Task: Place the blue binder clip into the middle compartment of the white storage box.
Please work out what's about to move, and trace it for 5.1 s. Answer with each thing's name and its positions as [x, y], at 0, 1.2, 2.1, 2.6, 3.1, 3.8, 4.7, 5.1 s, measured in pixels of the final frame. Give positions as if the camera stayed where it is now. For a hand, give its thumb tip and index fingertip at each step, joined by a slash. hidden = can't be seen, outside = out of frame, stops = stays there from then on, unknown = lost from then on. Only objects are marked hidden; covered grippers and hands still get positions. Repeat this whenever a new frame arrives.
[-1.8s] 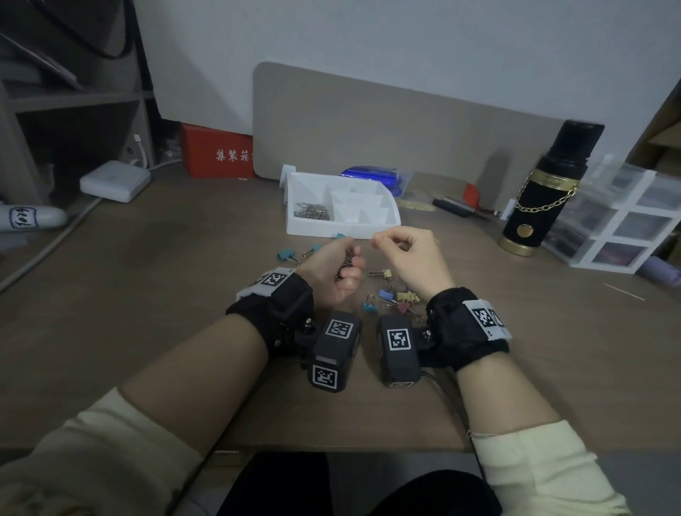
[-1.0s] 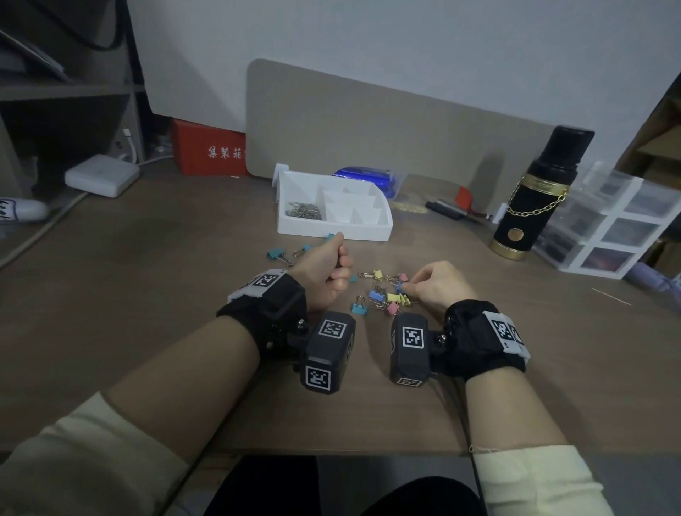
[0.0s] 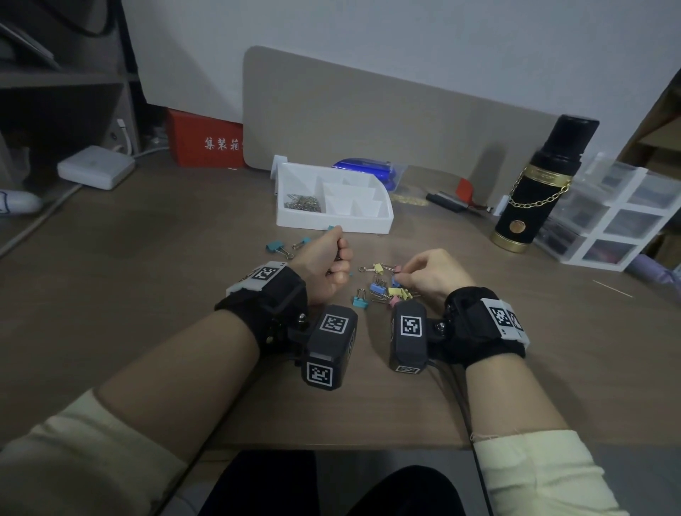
bunch of silver paper clips: [338, 252] [339, 253] [339, 254] [339, 259] [349, 266] [335, 255] stops
left hand: [341, 230]/[342, 243] [340, 232]/[343, 244] [340, 231]/[342, 244] [348, 234]/[353, 247] [363, 248]/[371, 261] [339, 228]/[335, 244] [334, 222]/[338, 245] [335, 230]/[339, 245]
right hand: [394, 275]/[399, 279] [386, 283]/[387, 279] [385, 283]/[387, 285] [409, 238]/[400, 237] [359, 258]/[361, 252] [388, 274]/[387, 268] [366, 282]/[363, 281] [358, 283]/[369, 272]

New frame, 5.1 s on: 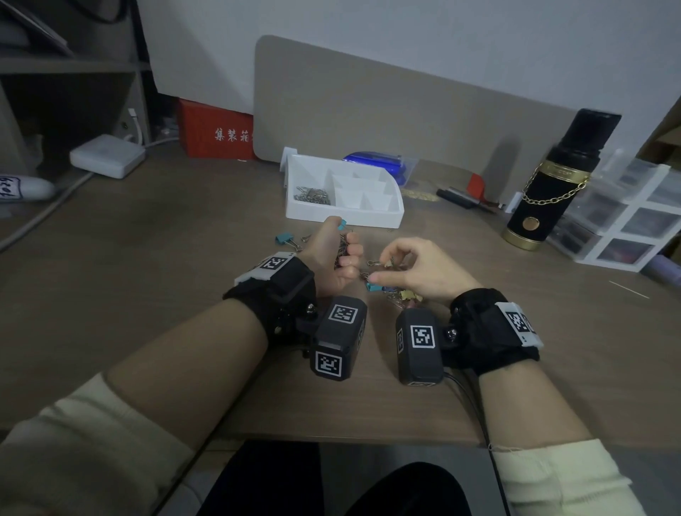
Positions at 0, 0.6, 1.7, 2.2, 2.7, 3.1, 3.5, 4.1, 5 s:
bunch of silver paper clips: [342, 249] [342, 249] [345, 252] [351, 257] stops
blue binder clip: [391, 287] [399, 285] [399, 285] [399, 285] [399, 285] [399, 285] [404, 284] [394, 262] hidden
left hand: [345, 223]/[350, 237] [345, 226]/[353, 237] [356, 233]/[356, 238] [364, 233]/[363, 242] [373, 233]/[384, 255] [377, 240]/[372, 251] [372, 242]/[366, 248] [371, 241]/[366, 249] [373, 246]/[371, 252]
right hand: [368, 277]/[379, 265] [382, 256]/[385, 266] [382, 259]/[389, 264] [382, 274]/[384, 281] [403, 221]/[403, 222] [396, 225]/[384, 226] [395, 278]/[399, 274] [395, 260]/[396, 265] [395, 282]/[401, 288]

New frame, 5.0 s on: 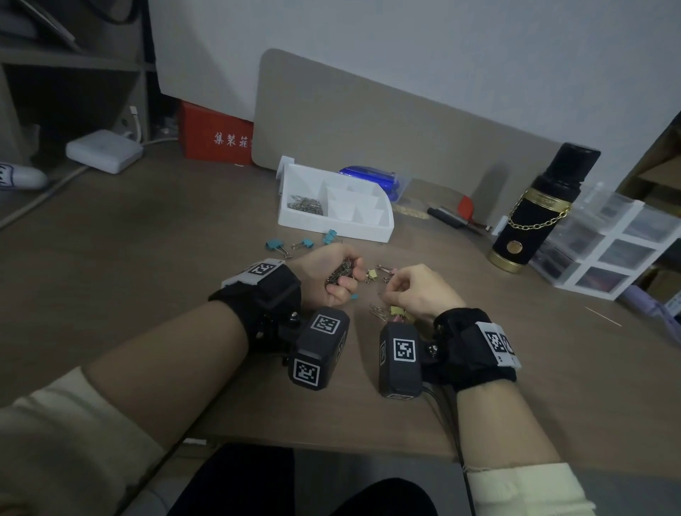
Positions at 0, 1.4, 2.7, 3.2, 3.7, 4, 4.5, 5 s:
yellow binder clip: [397, 311] [397, 311] [402, 300] hidden hidden hidden [404, 298] [404, 298]
left hand: [361, 257]/[358, 263] [359, 250]/[372, 269] [361, 251]/[350, 260] [357, 247]/[345, 256] [358, 248]/[349, 259] [363, 257]/[355, 261] [375, 258]/[375, 278] [347, 241]/[344, 247]
right hand: [380, 295]/[386, 301] [387, 251]/[391, 253] [397, 289]/[400, 294] [377, 311]/[378, 304] [375, 310]/[380, 310] [378, 295]/[382, 298] [364, 262]/[364, 260] [402, 258]/[403, 264]

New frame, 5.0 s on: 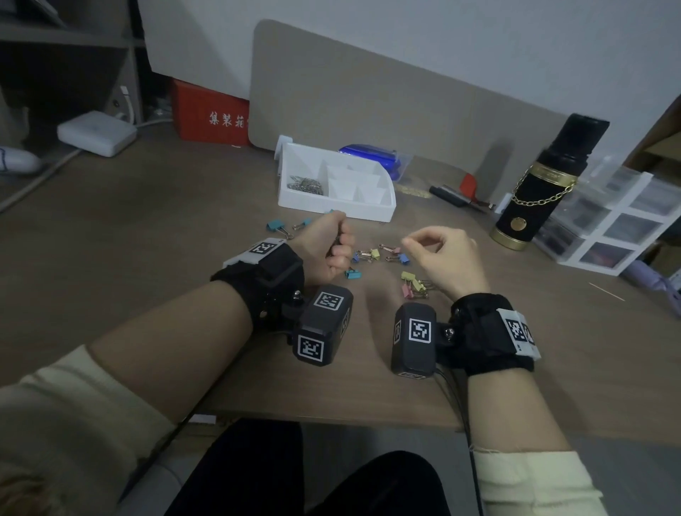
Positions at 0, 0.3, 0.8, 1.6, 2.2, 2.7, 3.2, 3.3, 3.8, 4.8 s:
yellow binder clip: [409, 277] [406, 277] [370, 266] [368, 265] [380, 261] [376, 262] hidden hidden hidden hidden
left hand: [348, 220]/[346, 226] [344, 222]/[345, 226] [343, 221]/[346, 230] [322, 211]/[327, 219] [320, 217]/[322, 222] [325, 211]/[324, 214] [271, 185]/[269, 181] [266, 185]/[265, 182] [262, 184]/[262, 182] [288, 148]/[293, 164]
right hand: [404, 236]/[405, 242] [386, 287]/[391, 269] [399, 244]/[387, 241] [366, 270]/[364, 247] [384, 247]/[374, 253] [378, 239]/[365, 241] [338, 228]/[319, 216] [315, 249]/[300, 226] [322, 262]/[300, 252] [328, 203]/[330, 191]

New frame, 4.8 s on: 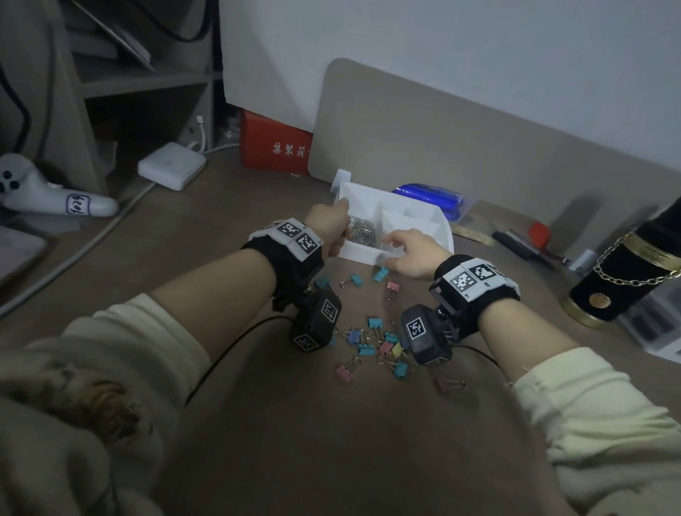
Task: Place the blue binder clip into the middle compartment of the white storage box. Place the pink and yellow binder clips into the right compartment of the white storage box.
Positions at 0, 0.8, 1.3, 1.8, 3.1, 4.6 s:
bunch of silver paper clips: hidden [373, 242] [369, 242] [357, 246] stops
teal binder clip: [356, 280] [356, 280] [356, 280] [356, 280] [356, 280] [326, 255]
left hand: [346, 203]/[349, 223] [364, 188]/[375, 222] [366, 192]/[376, 220] [355, 177]/[358, 205] [338, 181]/[349, 188] [326, 248]/[336, 264]
right hand: [380, 259]/[384, 242] [380, 215]/[370, 220] [361, 200]/[349, 223] [369, 206]/[352, 220] [372, 265]/[369, 269] [335, 263]/[331, 259]

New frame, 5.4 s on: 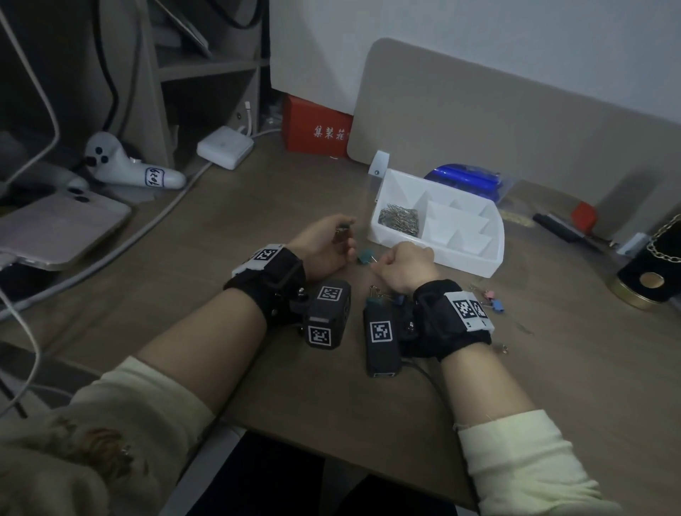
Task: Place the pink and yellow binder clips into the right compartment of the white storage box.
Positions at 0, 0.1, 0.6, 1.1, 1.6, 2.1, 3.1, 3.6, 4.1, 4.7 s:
teal binder clip: [365, 257] [368, 257] [364, 260] [379, 213] [353, 235] [348, 234] [348, 234] [349, 235] [350, 237] hidden
teal binder clip: hidden hidden hidden hidden hidden [400, 259] [376, 258] [352, 245] [359, 249] [374, 263]
teal binder clip: hidden hidden hidden hidden [373, 301] [373, 301] [373, 301] [373, 301] [379, 284] [376, 258]
left hand: [352, 223]/[355, 225] [353, 224]/[355, 226] [357, 226]/[361, 228] [358, 225]/[364, 227] [367, 217]/[377, 235] [360, 214]/[359, 223] [376, 226]/[395, 243] [362, 227]/[363, 233] [358, 225]/[367, 235] [379, 231]/[391, 255]
right hand: [373, 258]/[375, 269] [374, 260]/[374, 271] [376, 259]/[375, 271] [383, 222]/[388, 226] [364, 228]/[357, 229] [393, 263]/[381, 259] [368, 230]/[362, 225] [364, 285]/[374, 272] [375, 293]/[377, 281] [383, 248]/[387, 234]

